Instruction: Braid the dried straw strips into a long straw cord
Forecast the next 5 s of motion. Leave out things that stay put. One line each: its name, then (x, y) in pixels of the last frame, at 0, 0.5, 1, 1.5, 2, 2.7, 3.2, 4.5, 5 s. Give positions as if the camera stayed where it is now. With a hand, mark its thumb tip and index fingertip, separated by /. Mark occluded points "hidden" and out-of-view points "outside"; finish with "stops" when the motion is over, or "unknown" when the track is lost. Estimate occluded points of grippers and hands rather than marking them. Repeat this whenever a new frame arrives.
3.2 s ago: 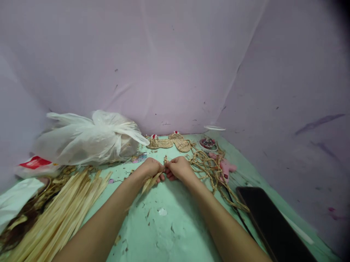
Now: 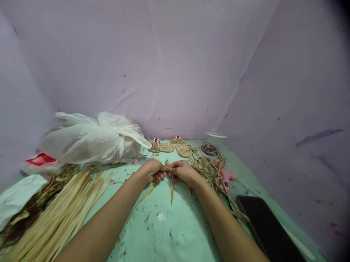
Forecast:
left hand: (167, 169)/(167, 172) (168, 170)/(165, 171) (168, 173)/(166, 173) (165, 172)/(161, 170) (165, 169)/(159, 168) (167, 174)/(164, 173) (166, 173)/(162, 172) (168, 169)/(169, 171) (169, 170)/(165, 173)
right hand: (169, 172)/(168, 172) (169, 171)/(169, 173) (173, 173)/(172, 172) (162, 180)/(165, 181) (166, 168)/(165, 167) (185, 156)/(181, 155) (166, 171)/(166, 173) (171, 170)/(170, 171) (174, 174)/(171, 173)

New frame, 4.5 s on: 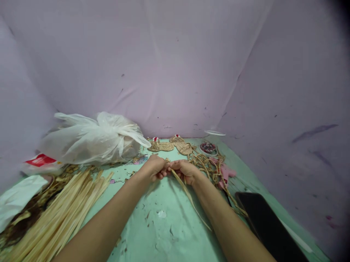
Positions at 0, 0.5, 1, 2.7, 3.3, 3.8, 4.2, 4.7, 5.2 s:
left hand: (167, 168)/(168, 169) (168, 169)/(164, 171) (165, 172)/(161, 170) (168, 172)/(167, 173) (167, 175)/(164, 174) (167, 173)/(164, 172) (166, 172)/(160, 170) (164, 176)/(162, 177) (169, 172)/(167, 175)
right hand: (170, 169)/(169, 170) (173, 173)/(171, 172) (167, 179)/(166, 179) (170, 172)/(169, 171) (171, 174)/(168, 175) (170, 177)/(170, 180) (174, 161)/(174, 166) (169, 175)/(170, 176) (172, 174)/(171, 173)

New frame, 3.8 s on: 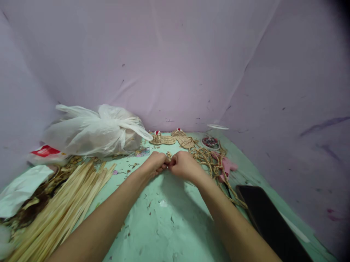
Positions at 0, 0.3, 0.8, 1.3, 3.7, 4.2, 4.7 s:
left hand: (169, 166)/(165, 164) (168, 164)/(162, 162) (165, 169)/(164, 169) (170, 165)/(169, 167) (168, 173)/(167, 172) (164, 161)/(166, 163) (168, 170)/(166, 171)
right hand: (172, 170)/(172, 172) (175, 154)/(176, 159) (171, 167)/(171, 169) (174, 167)/(173, 166) (171, 169)/(171, 169) (171, 169)/(170, 169) (172, 173)/(170, 173)

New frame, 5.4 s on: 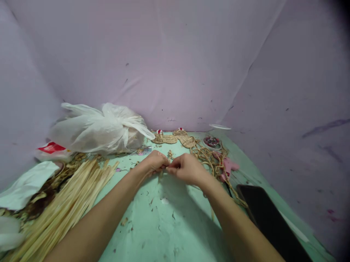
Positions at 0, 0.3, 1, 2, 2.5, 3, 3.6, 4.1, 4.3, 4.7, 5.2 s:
braided straw cord: (170, 158) (170, 160) (170, 156) (170, 159) (169, 161) (169, 162) (167, 165) (169, 165) stops
dried straw strip: hidden hidden hidden hidden hidden hidden hidden hidden (92, 196) (123, 192) (136, 197)

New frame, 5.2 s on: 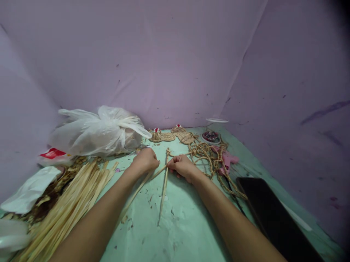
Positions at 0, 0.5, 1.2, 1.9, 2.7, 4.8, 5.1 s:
dried straw strip: (135, 195) (140, 204) (163, 200) (198, 195) (203, 199) (186, 189) (191, 190)
left hand: (156, 165)/(157, 167) (166, 167)/(163, 169) (172, 164)/(166, 166) (170, 166)/(167, 169) (168, 169)/(163, 168) (163, 162)/(161, 165) (168, 167)/(168, 171)

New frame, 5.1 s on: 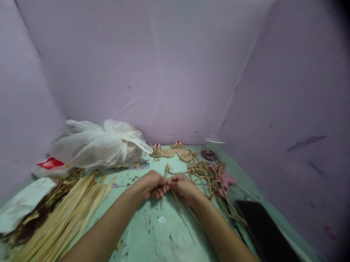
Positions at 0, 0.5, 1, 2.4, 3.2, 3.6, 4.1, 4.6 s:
dried straw strip: (191, 213) hidden hidden (148, 250) (150, 244) stops
dried straw strip: hidden hidden hidden hidden (135, 219) (138, 219) (143, 236) (132, 230)
left hand: (168, 185)/(169, 190) (166, 187)/(165, 189) (164, 187)/(163, 186) (101, 189)/(100, 187) (156, 188)/(156, 192) (161, 188)/(161, 193) (165, 190)/(162, 192) (158, 186)/(156, 189)
right hand: (168, 186)/(167, 189) (173, 188)/(167, 188) (165, 202)/(164, 200) (166, 186)/(170, 190) stops

